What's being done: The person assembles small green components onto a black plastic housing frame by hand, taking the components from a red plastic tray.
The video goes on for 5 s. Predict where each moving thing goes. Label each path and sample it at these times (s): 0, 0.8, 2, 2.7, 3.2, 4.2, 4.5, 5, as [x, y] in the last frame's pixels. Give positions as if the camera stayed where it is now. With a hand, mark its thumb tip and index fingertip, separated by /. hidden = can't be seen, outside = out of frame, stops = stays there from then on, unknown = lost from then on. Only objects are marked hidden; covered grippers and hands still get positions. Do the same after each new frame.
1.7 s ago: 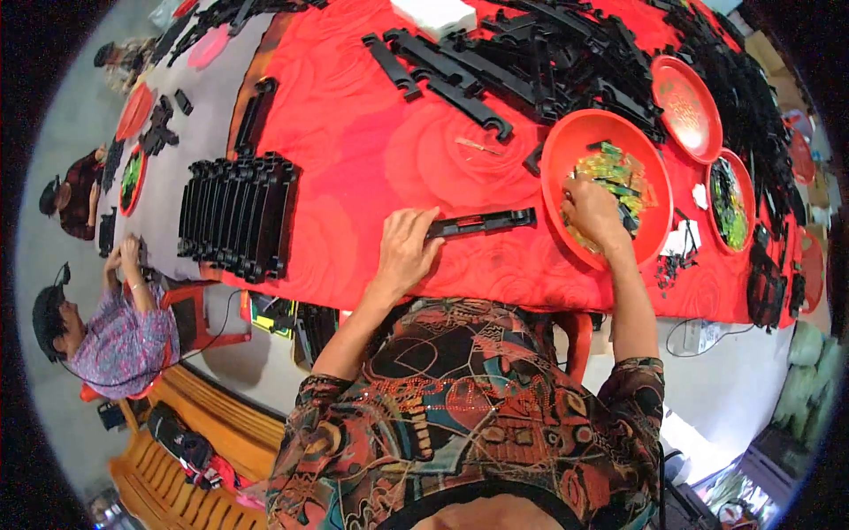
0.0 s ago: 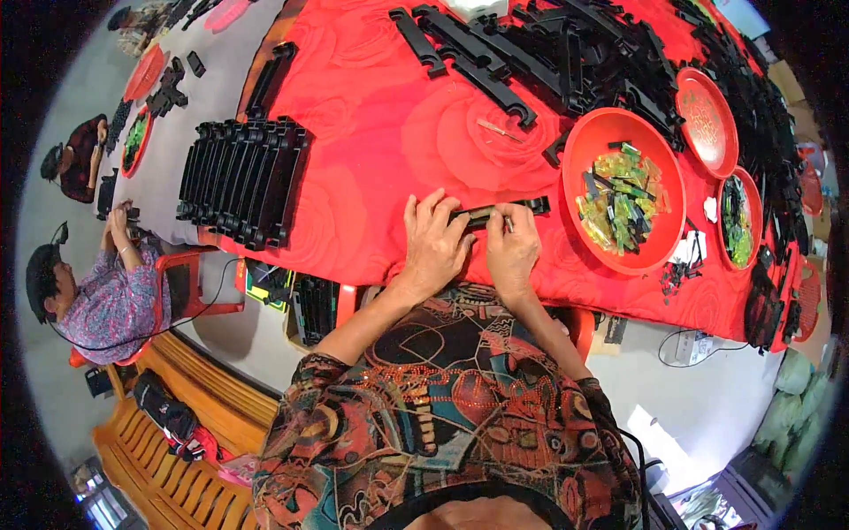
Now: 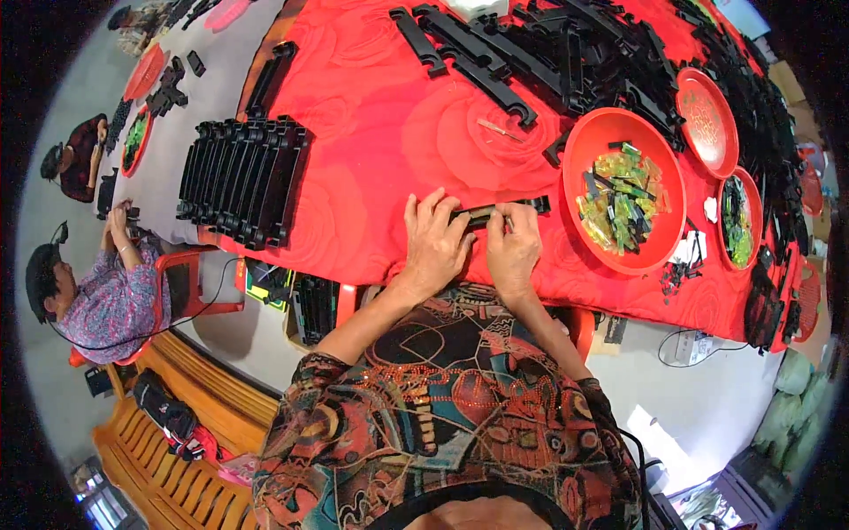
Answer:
small dark strip component: hidden hidden hidden hidden hidden [590, 188] [586, 176] [511, 249]
left hand: [469, 239]/[467, 216] [469, 234]/[473, 213] [466, 230]/[475, 213] [460, 227]/[467, 215] [471, 232]/[475, 212] [452, 221]/[447, 208] [452, 219]/[446, 206] [489, 258]/[487, 237]
right hand: [498, 213]/[502, 212] [497, 218]/[500, 212] [496, 221]/[500, 213] [486, 232]/[488, 220] [602, 190]/[604, 183] [594, 175]/[602, 173] [587, 176]/[595, 171] [525, 253]/[531, 247]

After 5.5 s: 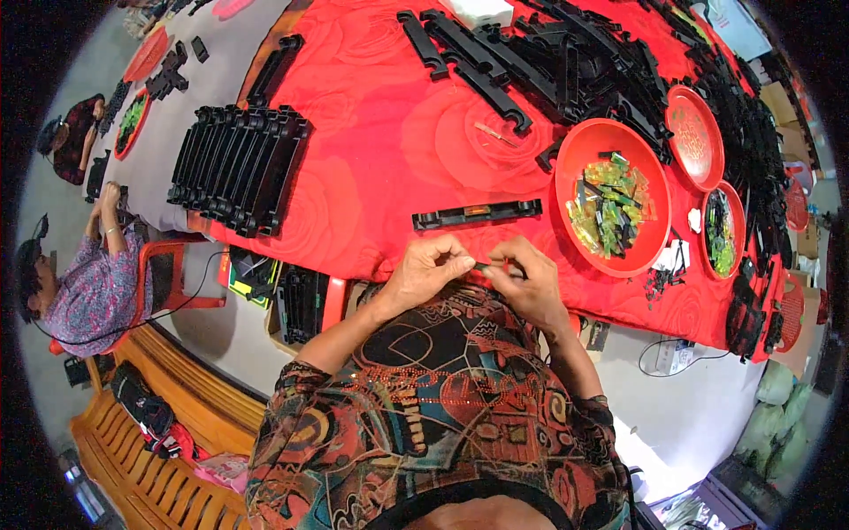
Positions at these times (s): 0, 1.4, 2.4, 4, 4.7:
small dark strip component: [480, 266] [478, 210] [477, 211] hidden hidden
left hand: [471, 260]/[464, 265] [443, 229]/[446, 220] [447, 227]/[467, 211] [456, 228]/[478, 211] [455, 233]/[461, 226]
right hand: [489, 268]/[496, 257] [493, 202]/[498, 207] [488, 203]/[502, 211] [501, 208]/[506, 215] [554, 187]/[537, 182]

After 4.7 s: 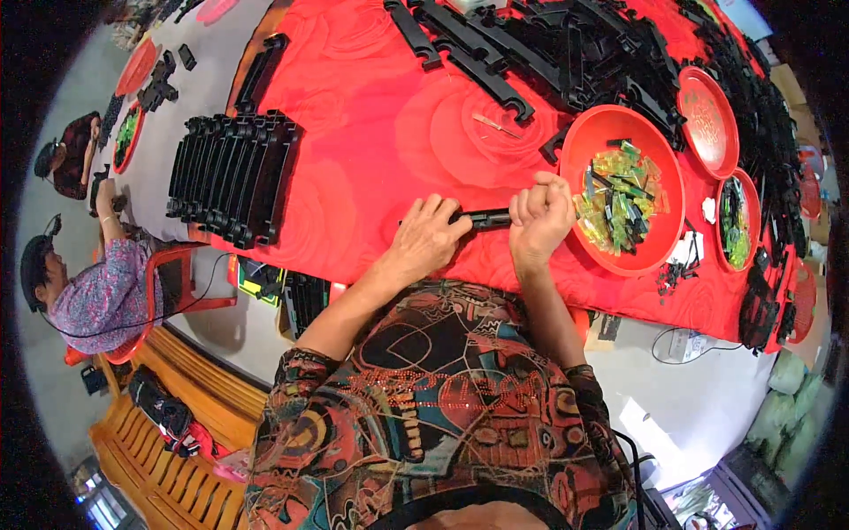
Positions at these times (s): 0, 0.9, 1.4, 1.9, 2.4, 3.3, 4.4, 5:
black plastic housing frame: [475, 221] [472, 222] [472, 224] [475, 222] [475, 221] [464, 221] [436, 192] [457, 228]
thin metal tool: hidden hidden hidden hidden hidden [514, 229] [529, 251] [515, 238]
left hand: [457, 232]/[462, 223] [449, 232]/[458, 222] [447, 231]/[456, 222] [464, 232]/[471, 220] [463, 232]/[471, 220] [455, 235]/[437, 206] [438, 214]/[454, 192] [427, 246]/[449, 230]
right hand: [559, 181]/[540, 176] [541, 179]/[530, 175] [537, 181]/[527, 176] [541, 182]/[528, 176] [530, 178]/[520, 173] [560, 203]/[550, 196] [581, 220]/[571, 213] [580, 202]/[566, 194]

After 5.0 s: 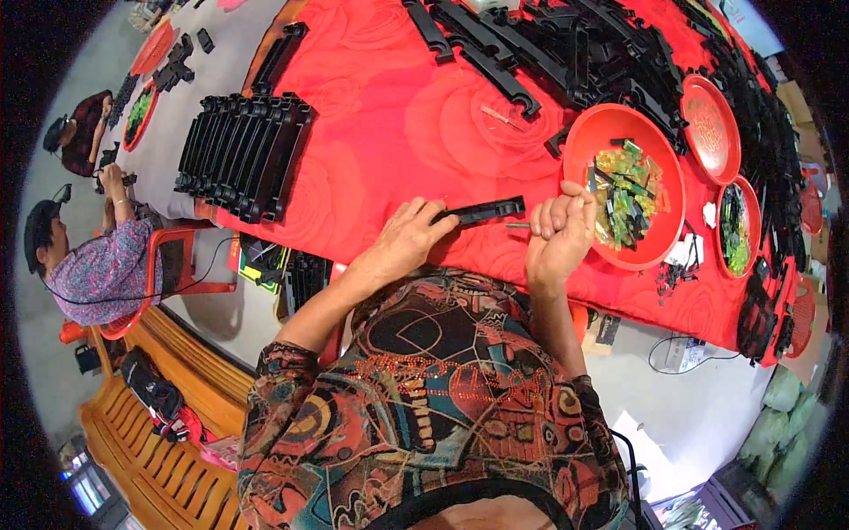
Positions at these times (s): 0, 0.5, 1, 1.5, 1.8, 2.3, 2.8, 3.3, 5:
black plastic housing frame: [462, 216] [461, 217] [461, 217] [457, 215] [454, 210] [345, 41] [288, 45] [285, 46] [294, 52]
black plastic housing frame: [427, 26] [427, 26] [427, 26] [427, 26] [427, 26] [427, 26] [427, 26] [427, 26] [421, 66]
thin metal tool: [519, 225] [487, 213] [484, 215] [491, 214] [495, 213] hidden hidden hidden hidden
left hand: [431, 232]/[454, 217] [435, 232]/[452, 220] [442, 231]/[453, 220] [438, 231]/[452, 220] [438, 229]/[444, 221] [354, 62]/[346, 58] [295, 54]/[290, 56] [288, 55]/[284, 57] [413, 87]/[405, 81]
right hand: [583, 193]/[570, 185] [539, 174]/[523, 172] [536, 174]/[519, 173] [520, 169]/[506, 169] [551, 184]/[542, 177] [502, 207]/[498, 205] [493, 202]/[490, 203] [490, 198]/[489, 199] [468, 213]/[468, 211]

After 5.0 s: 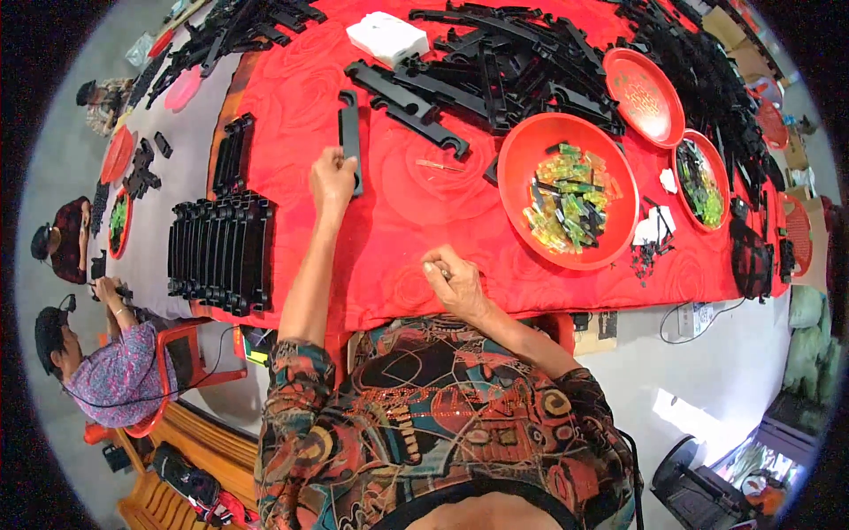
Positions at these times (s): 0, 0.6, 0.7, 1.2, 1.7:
black plastic housing frame: [349, 142] [436, 245] [438, 245] [436, 256] [440, 252]
left hand: [351, 159]/[344, 155] [412, 258]/[418, 249] [415, 262]/[421, 252] [422, 272]/[418, 260] [420, 271]/[416, 247]
right hand: [427, 264]/[428, 262] [537, 191]/[546, 193] [537, 192]/[546, 191] [533, 191]/[541, 188] [572, 163]/[577, 158]

